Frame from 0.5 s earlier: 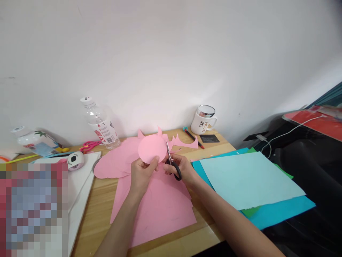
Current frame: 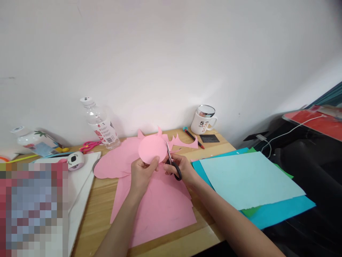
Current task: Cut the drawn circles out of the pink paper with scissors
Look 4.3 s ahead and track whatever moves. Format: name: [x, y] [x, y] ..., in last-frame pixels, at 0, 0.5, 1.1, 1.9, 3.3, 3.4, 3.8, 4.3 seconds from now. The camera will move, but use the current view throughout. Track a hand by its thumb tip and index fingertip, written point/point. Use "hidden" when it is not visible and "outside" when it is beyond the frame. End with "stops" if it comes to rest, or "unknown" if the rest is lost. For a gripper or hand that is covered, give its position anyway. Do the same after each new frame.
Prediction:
black-handled scissors: [172, 163] [172, 163] [178, 155] [212, 160] [177, 164] [179, 164] [188, 172] [188, 172]
pink paper scraps: [180, 142] [180, 142] [180, 142] [191, 172] [157, 145] [162, 148] [172, 174] [205, 215]
right hand: [162, 167]/[164, 164] [163, 165]/[164, 165] [171, 152]/[170, 150] [198, 157]/[191, 163] [183, 169]/[180, 163] [183, 161]/[179, 155] [166, 165]/[154, 165] [201, 196]/[192, 164]

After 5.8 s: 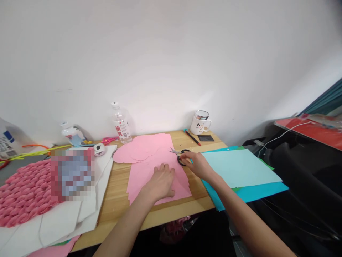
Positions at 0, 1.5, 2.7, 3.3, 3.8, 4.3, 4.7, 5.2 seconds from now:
black-handled scissors: [181, 156] [180, 153] [205, 156] [214, 151] [222, 127] [198, 133] [176, 152] [165, 154]
pink sheet with drawn circles: [158, 175] [158, 175] [162, 174] [194, 160] [195, 139] [167, 125] [136, 114] [136, 119]
left hand: [173, 194]/[172, 179] [166, 190]/[174, 182] [152, 155]/[157, 157] [192, 174]/[196, 172] [206, 196]/[205, 185] [156, 145]/[151, 142] [142, 139]/[136, 134] [150, 137]/[147, 135]
right hand: [183, 160]/[180, 160] [181, 162]/[177, 162] [209, 148]/[196, 151] [206, 138]/[189, 145] [209, 127]/[207, 124] [188, 129]/[185, 130] [166, 155]/[169, 146] [156, 155]/[156, 152]

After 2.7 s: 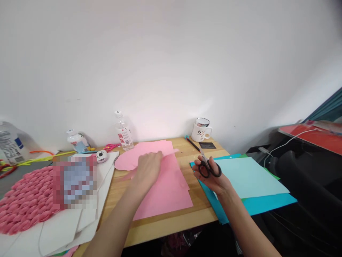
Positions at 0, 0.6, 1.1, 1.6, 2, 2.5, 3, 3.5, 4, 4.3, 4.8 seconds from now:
black-handled scissors: [207, 164] [215, 159] [222, 136] [198, 141] [177, 159] [165, 161] [167, 159] [171, 157] stops
pink sheet with drawn circles: [163, 182] [194, 169] [195, 147] [168, 132] [139, 122] [139, 127] stops
left hand: [153, 163]/[158, 164] [191, 183]/[196, 181] [207, 207]/[206, 195] [157, 153]/[153, 149] [144, 146]/[138, 141] [151, 144]/[149, 142] [157, 147]/[155, 149] [158, 148]/[155, 148] [159, 149]/[155, 147] [159, 149]/[154, 147] [159, 150]/[157, 151]
right hand: [210, 156]/[197, 159] [206, 146]/[190, 152] [209, 135]/[207, 132] [189, 137]/[186, 138] [167, 162]/[170, 154] [157, 162]/[157, 159] [159, 159]/[159, 157] [161, 158]/[167, 157] [162, 155]/[167, 157] stops

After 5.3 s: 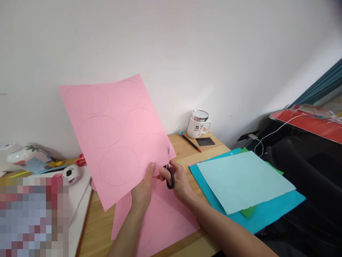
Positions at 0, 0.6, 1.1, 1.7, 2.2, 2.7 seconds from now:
right hand: [158, 169]/[164, 172] [159, 168]/[165, 164] [159, 167]/[163, 165] [159, 168]/[164, 168] [160, 166]/[166, 166] [160, 166]/[165, 170]

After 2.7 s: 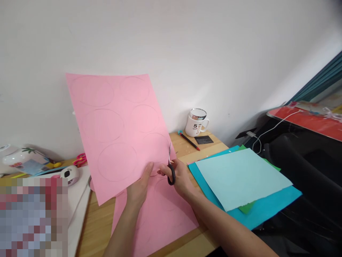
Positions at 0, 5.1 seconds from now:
black-handled scissors: [170, 167] [164, 172]
right hand: [158, 166]/[164, 169] [154, 172]/[159, 162]

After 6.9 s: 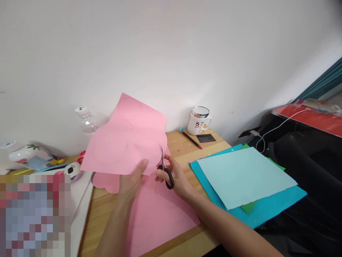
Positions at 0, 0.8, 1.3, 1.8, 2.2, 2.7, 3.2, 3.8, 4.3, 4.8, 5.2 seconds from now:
pink sheet with drawn circles: [128, 139] [127, 142] [125, 143] [125, 143] [125, 143] [126, 144] [126, 144] [125, 144] [127, 147] stops
left hand: [149, 160]/[143, 148] [148, 161]/[140, 148] [146, 161]/[139, 148] [145, 162]/[139, 147] [144, 162]/[138, 148] [144, 163]/[138, 147] [142, 164]/[137, 149] [142, 164]/[136, 150] [143, 166]/[140, 153] [141, 167]/[139, 156] [139, 168]/[138, 156]
right hand: [154, 172]/[160, 158] [153, 175]/[158, 159] [152, 175]/[158, 159] [152, 176]/[157, 160] [151, 179]/[157, 159] [152, 181]/[158, 160] [152, 179]/[157, 159] [151, 180]/[157, 161] [153, 182]/[157, 161] [151, 183]/[158, 164] [151, 184]/[157, 166]

